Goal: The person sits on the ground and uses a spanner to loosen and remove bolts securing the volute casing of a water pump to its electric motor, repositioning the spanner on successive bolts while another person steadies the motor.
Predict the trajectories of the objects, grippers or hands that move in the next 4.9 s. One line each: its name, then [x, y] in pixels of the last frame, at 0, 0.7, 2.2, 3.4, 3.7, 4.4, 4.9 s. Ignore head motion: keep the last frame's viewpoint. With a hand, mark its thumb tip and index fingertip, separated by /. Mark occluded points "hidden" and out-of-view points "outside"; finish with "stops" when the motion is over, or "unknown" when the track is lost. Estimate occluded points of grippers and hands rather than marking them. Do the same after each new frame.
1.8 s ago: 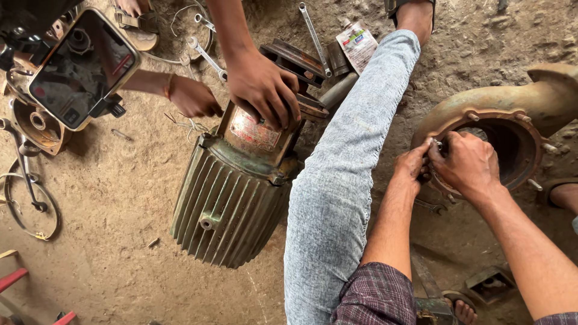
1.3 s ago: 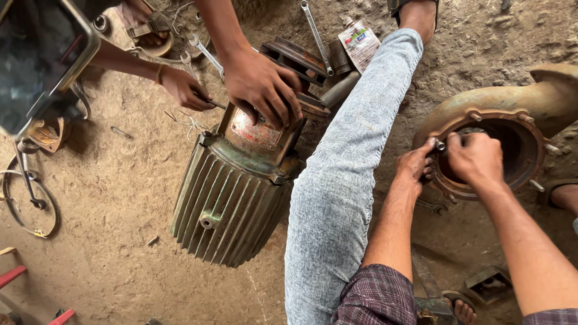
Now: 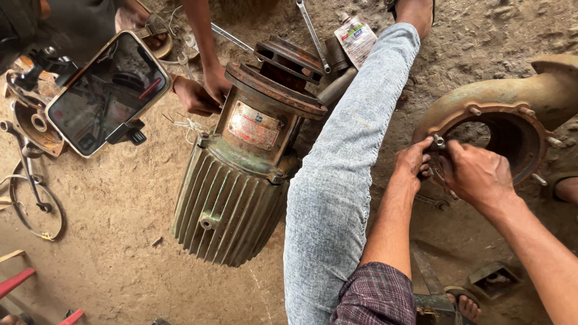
open-ended steel spanner: [431, 200] [431, 200] hidden [472, 140] [467, 138] [456, 166] [468, 148]
right hand: [442, 157]/[455, 150] [434, 145]/[448, 145] [413, 210]/[414, 191] [491, 141]/[489, 127] [486, 138]/[477, 120] [461, 172]/[463, 169] [490, 153]/[487, 141]

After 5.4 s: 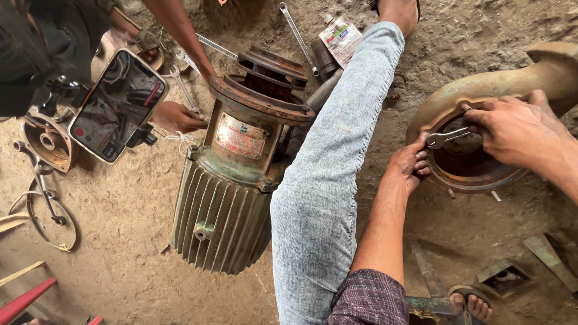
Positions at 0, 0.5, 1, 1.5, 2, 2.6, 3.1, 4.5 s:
open-ended steel spanner: [459, 134] [462, 147] [438, 167] [461, 146] [454, 156] [459, 148] [456, 135] [456, 130]
right hand: [488, 133]/[469, 116] [475, 149]/[477, 145] [441, 175]/[438, 177] [472, 148]/[479, 142] [456, 159]/[464, 162] [464, 153]/[476, 151] [465, 136]/[471, 127] [457, 137]/[470, 118]

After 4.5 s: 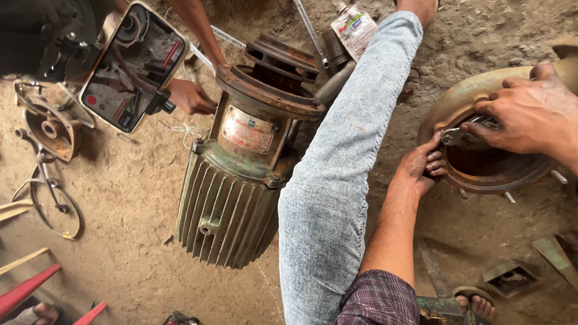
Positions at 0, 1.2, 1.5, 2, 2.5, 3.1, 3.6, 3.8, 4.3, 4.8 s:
open-ended steel spanner: [471, 127] [476, 131] [467, 147] [475, 133] [461, 149] [478, 135] [469, 143] [453, 154] [481, 142] [473, 146]
left hand: [437, 133]/[434, 145] [440, 129]/[440, 135] [441, 127]/[444, 136] [440, 128]/[438, 135] [438, 127]/[436, 138] [439, 126]/[436, 140] [440, 123]/[437, 138] [439, 125]/[443, 135] [443, 127]/[439, 142] [441, 125]/[437, 141]
right hand: [472, 135]/[487, 116] [476, 136]/[499, 126] [472, 153]/[490, 148] [480, 136]/[495, 126] [465, 149]/[476, 157] [478, 142]/[501, 140] [472, 144]/[494, 148] [458, 154]/[462, 169] [479, 146]/[503, 142] [475, 149]/[493, 145]

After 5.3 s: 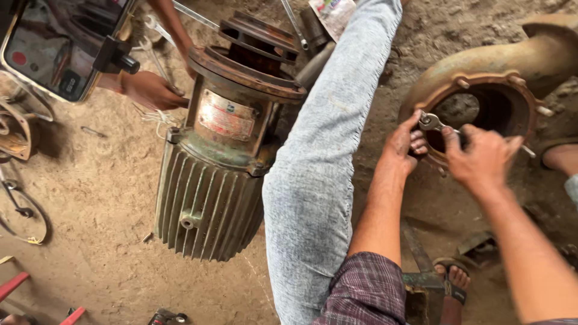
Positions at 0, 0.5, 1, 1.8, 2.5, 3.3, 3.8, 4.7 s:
open-ended steel spanner: [448, 130] [448, 120] [441, 138] [437, 133] [446, 117] [443, 110] [439, 131] [447, 115]
right hand: [448, 131]/[462, 139] [452, 124]/[469, 117] [442, 138]/[447, 147] [442, 136]/[450, 141] [445, 125]/[463, 116] [449, 124]/[463, 105] [431, 132]/[449, 139] [448, 127]/[464, 109]

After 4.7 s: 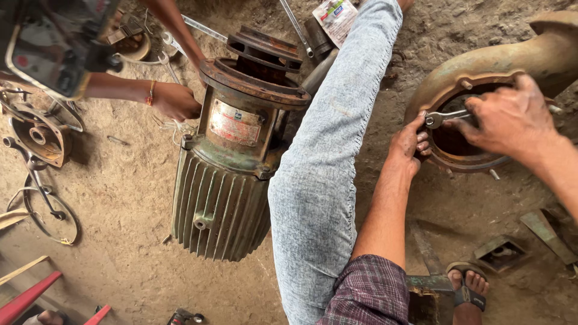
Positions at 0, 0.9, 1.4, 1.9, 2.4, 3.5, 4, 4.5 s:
open-ended steel spanner: [455, 116] [459, 134] [458, 113] [465, 117] [465, 134] [449, 107] [445, 105] [453, 111]
small steel nut: [429, 120] [431, 119] [435, 121] [440, 119] [441, 118] [430, 119] stops
right hand: [456, 127]/[473, 109] [449, 138]/[472, 140] [461, 126]/[476, 107] [467, 128]/[488, 129] [462, 145]/[483, 149] [456, 118]/[473, 96] [452, 114]/[471, 92] [467, 119]/[479, 98]

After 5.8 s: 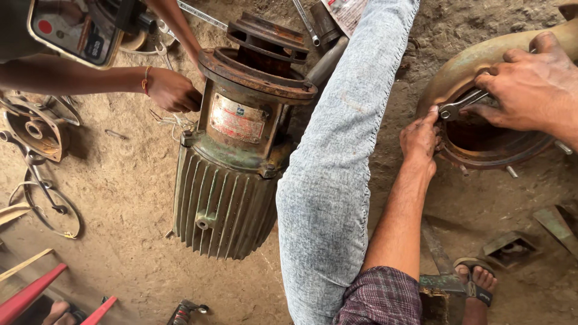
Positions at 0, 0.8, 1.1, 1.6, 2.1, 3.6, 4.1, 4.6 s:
open-ended steel spanner: [468, 101] [465, 110] [460, 125] [473, 106] [464, 104] [474, 114] [459, 109] [449, 102]
small steel nut: [444, 114] [435, 113] [439, 112] [442, 113] [440, 114] [431, 113] stops
left hand: [437, 103]/[440, 114] [431, 105]/[434, 110] [436, 98]/[436, 110] [433, 105]/[439, 117] [431, 107]/[435, 120] [424, 104]/[428, 118] [419, 109]/[424, 121] [419, 110]/[425, 121]
right hand: [475, 114]/[492, 88] [471, 119]/[492, 110] [451, 131]/[473, 133] [471, 123]/[494, 97] [474, 119]/[488, 92] [464, 128]/[492, 112] [460, 121]/[486, 99] [467, 101]/[467, 81]

